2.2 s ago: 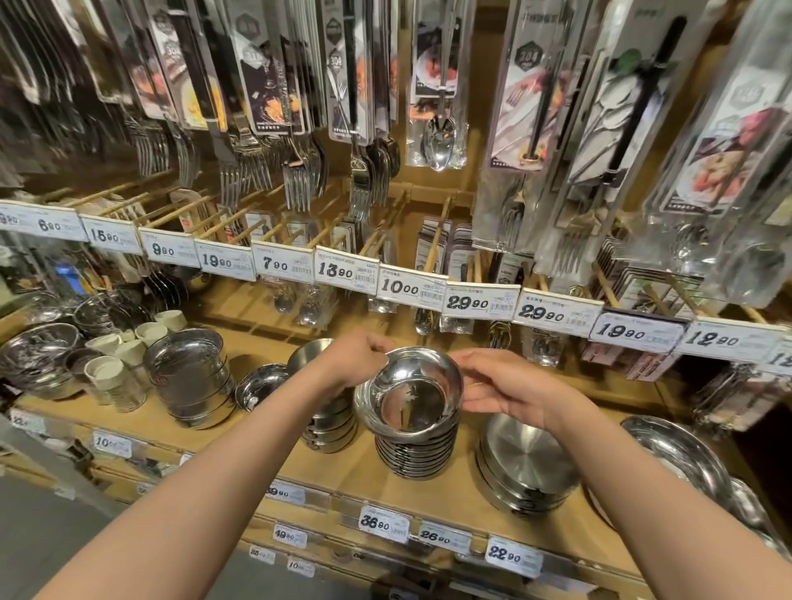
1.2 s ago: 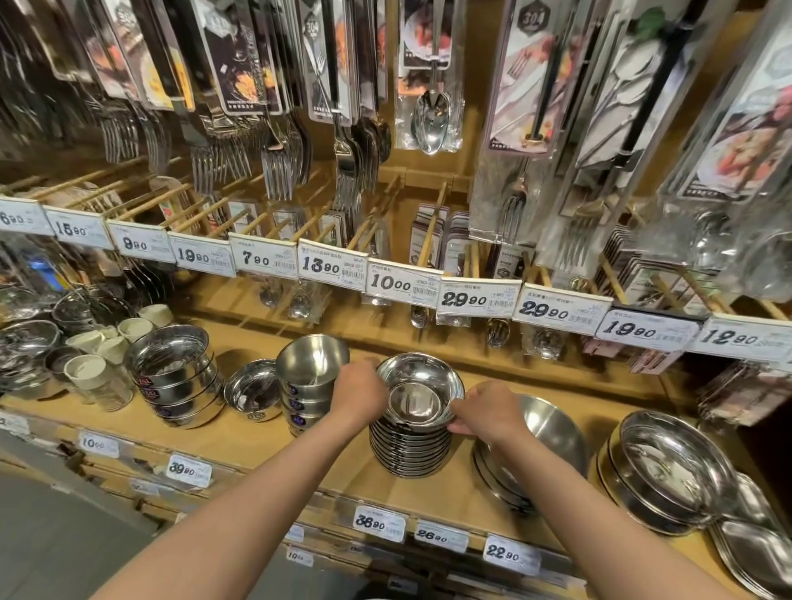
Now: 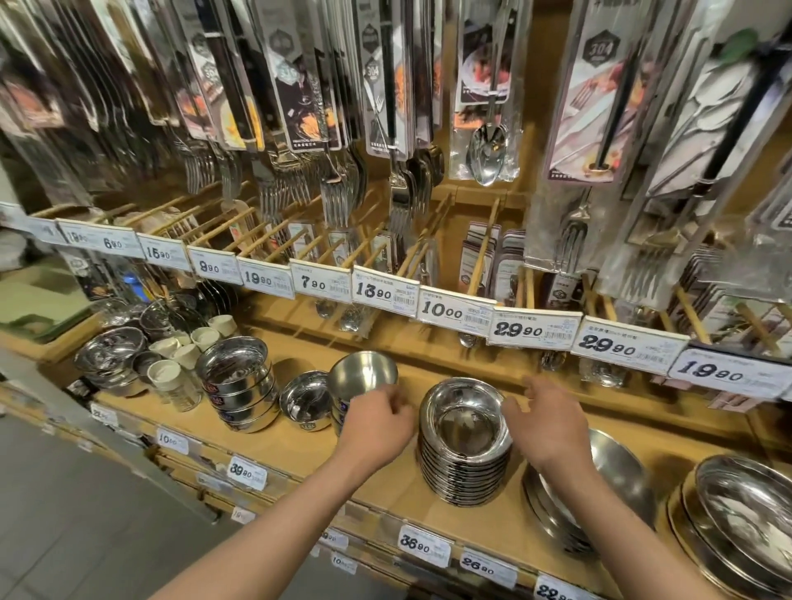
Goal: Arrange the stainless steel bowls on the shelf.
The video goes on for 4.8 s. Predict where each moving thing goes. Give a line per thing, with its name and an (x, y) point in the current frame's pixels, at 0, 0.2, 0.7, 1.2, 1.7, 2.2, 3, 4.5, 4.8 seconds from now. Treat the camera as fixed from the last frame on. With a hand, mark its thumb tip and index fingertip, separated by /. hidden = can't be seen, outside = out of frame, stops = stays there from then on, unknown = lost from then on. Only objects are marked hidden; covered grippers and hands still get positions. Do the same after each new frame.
single polished steel bowl: (308, 400) (308, 400) (308, 400) (300, 384) (250, 328) (221, 343) (222, 348) stops
left hand: (403, 402)/(408, 405) (317, 374)/(329, 372) (187, 352)/(196, 351) (214, 356)/(218, 356) (205, 310)/(218, 325) (207, 332)/(195, 344) (207, 320)/(221, 335) (207, 327)/(219, 345) (208, 328)/(215, 337)
right hand: (503, 396)/(519, 380) (426, 409)/(418, 405) (286, 419)/(293, 419) (301, 407)/(297, 412) (259, 344)/(264, 344) (235, 355)/(245, 358) (250, 337)/(243, 346) (256, 350)/(249, 358) (252, 350)/(238, 350)

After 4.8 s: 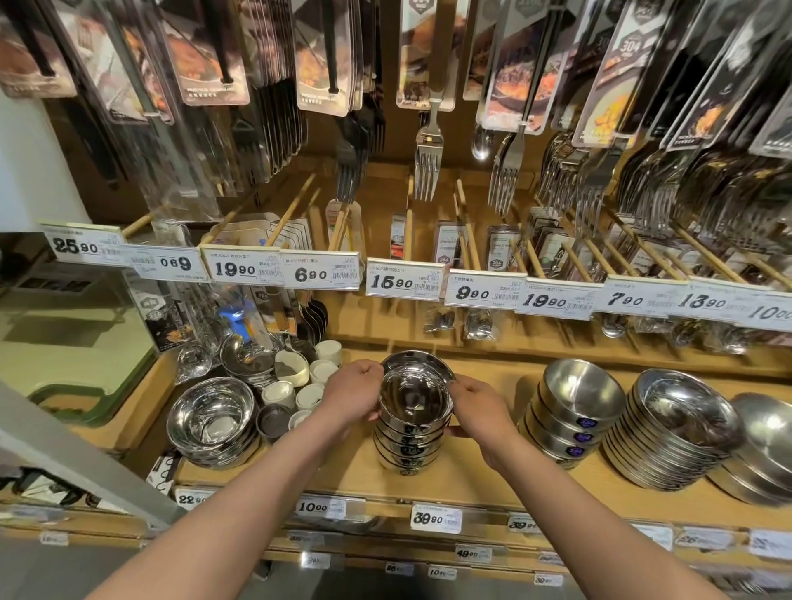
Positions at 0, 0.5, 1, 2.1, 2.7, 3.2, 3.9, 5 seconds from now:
single polished steel bowl: (415, 391) (413, 391) (414, 390) (425, 384) (453, 375) (456, 375) (457, 377) (450, 376)
tall stack of polished steel bowls: (412, 429) (411, 429) (412, 421) (420, 415) (445, 404) (448, 404) (450, 405) (442, 400)
left hand: (375, 363)/(388, 373) (377, 367)/(386, 385) (374, 376)/(394, 392) (388, 373)/(406, 396) (414, 367)/(430, 375) (414, 369)/(429, 377) (415, 365)/(431, 379) (505, 436)/(512, 443)
right hand: (450, 381)/(429, 384) (451, 376)/(433, 388) (457, 392)/(438, 398) (461, 386)/(438, 397) (490, 378)/(470, 382) (492, 373)/(473, 380) (494, 383)/(472, 385) (722, 530)/(695, 520)

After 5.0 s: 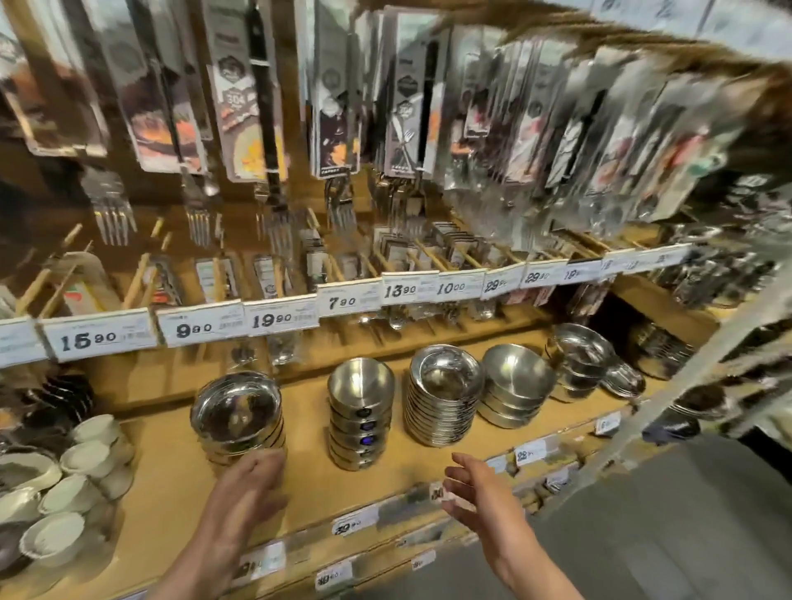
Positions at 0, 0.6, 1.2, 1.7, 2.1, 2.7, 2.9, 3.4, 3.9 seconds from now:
left hand: (279, 453)/(291, 458) (475, 433)/(474, 439) (496, 408)/(497, 413) (482, 394)/(480, 394) (458, 440)/(468, 439) (439, 424)/(438, 419) (437, 402)/(438, 401) (432, 377)/(424, 382) (436, 377)/(437, 377)
right hand: (461, 462)/(447, 461) (680, 483)/(661, 487) (634, 440)/(620, 442) (556, 396)/(543, 399) (542, 414)/(529, 421) (520, 397)/(504, 399) (516, 385)/(500, 393) (541, 406)/(526, 412) (546, 381)/(539, 379)

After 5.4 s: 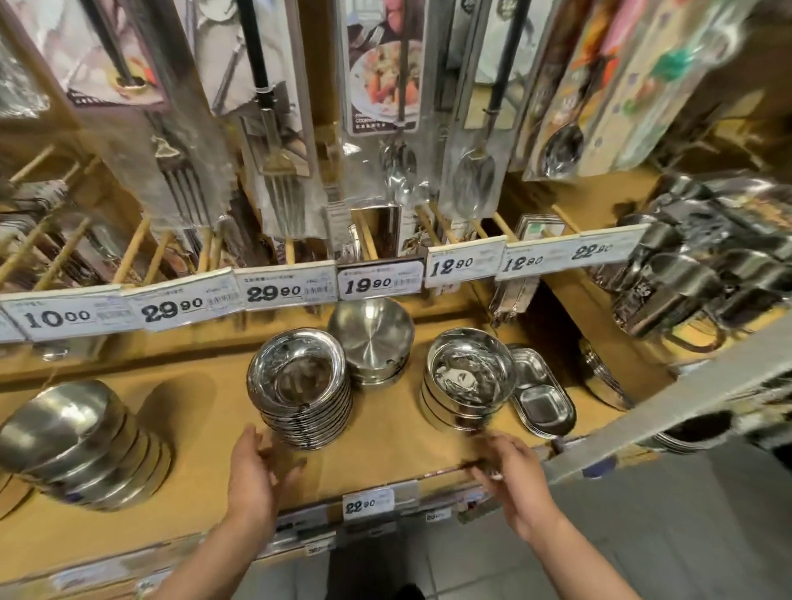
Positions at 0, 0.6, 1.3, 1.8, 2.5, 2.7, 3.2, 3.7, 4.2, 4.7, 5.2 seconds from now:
shallow wide-rimmed steel dish: (296, 371) (296, 371) (296, 371) (296, 371) (296, 371) (296, 371) (295, 359) (305, 381) (400, 376) (450, 339) (463, 327)
tall stack of shallow steel dishes: (301, 392) (301, 392) (301, 392) (301, 392) (301, 392) (301, 392) (304, 383) (312, 403) (401, 397) (448, 361) (461, 350)
stack of wide polished steel bowls: (467, 380) (471, 377) (338, 486) (202, 484) (203, 455) stops
left hand: (255, 423)/(277, 431) (430, 355)/(438, 359) (268, 482)/(303, 474) (128, 476)/(167, 464) (150, 528)/(173, 529) (199, 538)/(220, 533) (316, 459)/(278, 412) (329, 468)/(302, 431) (395, 429)/(379, 411) (437, 392)/(432, 380) (446, 380)/(443, 369)
right hand: (489, 443)/(481, 441) (511, 354)/(487, 361) (390, 450)/(369, 449) (250, 442)/(237, 442) (308, 462)/(298, 456) (343, 449)/(338, 427) (341, 439)/(346, 384) (353, 450)/(355, 396) (435, 453)/(440, 393) (472, 411)/(484, 359) (482, 398)/(491, 355)

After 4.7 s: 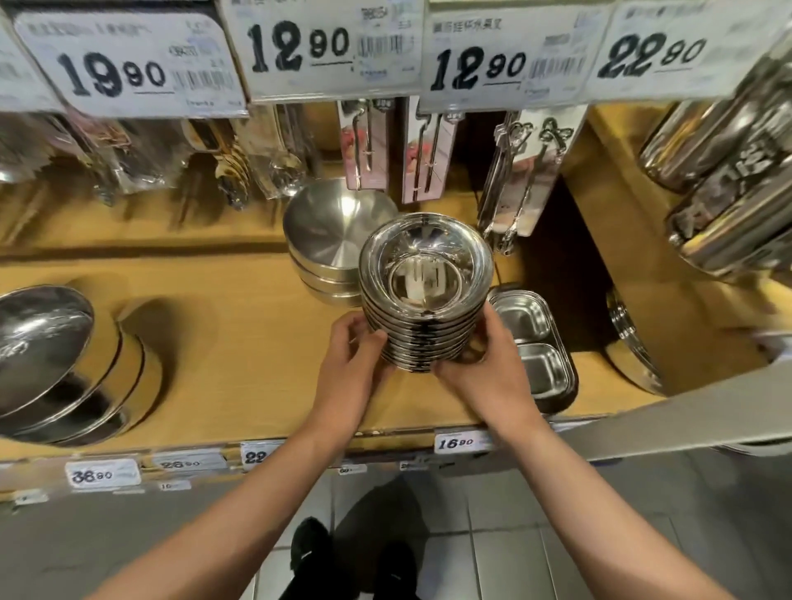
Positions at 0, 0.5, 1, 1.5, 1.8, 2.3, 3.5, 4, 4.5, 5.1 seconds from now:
shallow wide-rimmed steel dish: (424, 267) (441, 252) (444, 250) stops
tall stack of shallow steel dishes: (423, 297) (439, 284) (440, 284) (448, 285) stops
stack of wide brushed steel bowls: (334, 238) (334, 238) (334, 238) (334, 238) (334, 238) (354, 258) (244, 298) (173, 274) (161, 264) (161, 264)
left hand: (380, 332)/(376, 315) (398, 317)/(395, 302) (392, 322)/(382, 303) (277, 316)/(270, 298) (272, 297)/(269, 285) (317, 236)/(298, 226) (198, 325)/(181, 323) (176, 353)/(142, 321) (130, 447)/(129, 415) outside
right hand: (421, 364)/(455, 295) (445, 349)/(470, 293) (453, 351)/(472, 302) (394, 379)/(410, 336) (345, 352)/(368, 312) (338, 340)/(367, 300) (263, 296)/(270, 268) (201, 285)/(203, 256) (229, 350)/(241, 322) outside/(12, 451)

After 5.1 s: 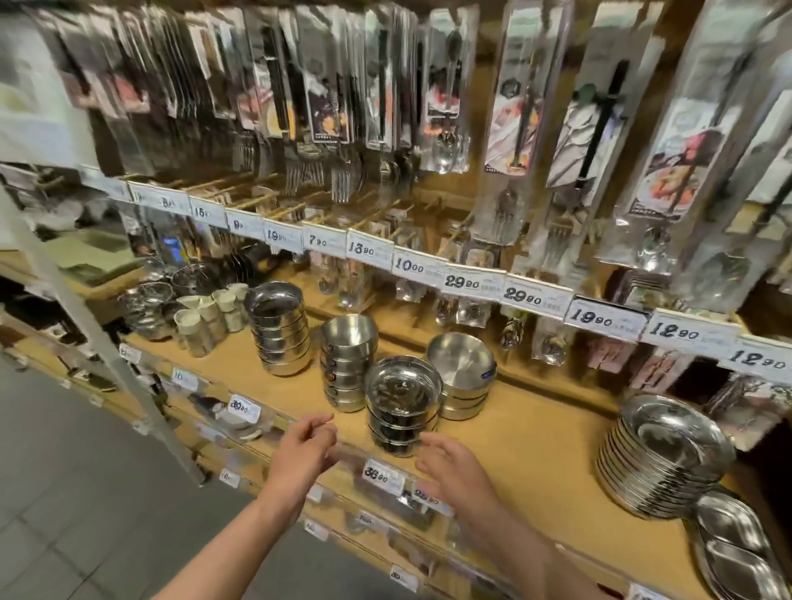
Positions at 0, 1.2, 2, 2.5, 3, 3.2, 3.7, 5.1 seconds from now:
stack of small steel bowls with purple stickers: (348, 361) (346, 355) (327, 356) (303, 338) (351, 372) (411, 412) (542, 426) (551, 409)
left hand: (334, 428)/(335, 418) (327, 346)/(340, 355) (315, 333)/(336, 350) (287, 306)/(314, 326) (328, 326)/(357, 354) (388, 360)/(413, 396) (514, 387)/(541, 409) (521, 364)/(536, 389)
right hand: (420, 449)/(418, 434) (348, 384)/(369, 376) (352, 360)/(331, 348) (332, 339)/(326, 332) (392, 382)/(375, 375) (462, 424)/(444, 411) (585, 436)/(560, 422) (594, 398)/(572, 398)

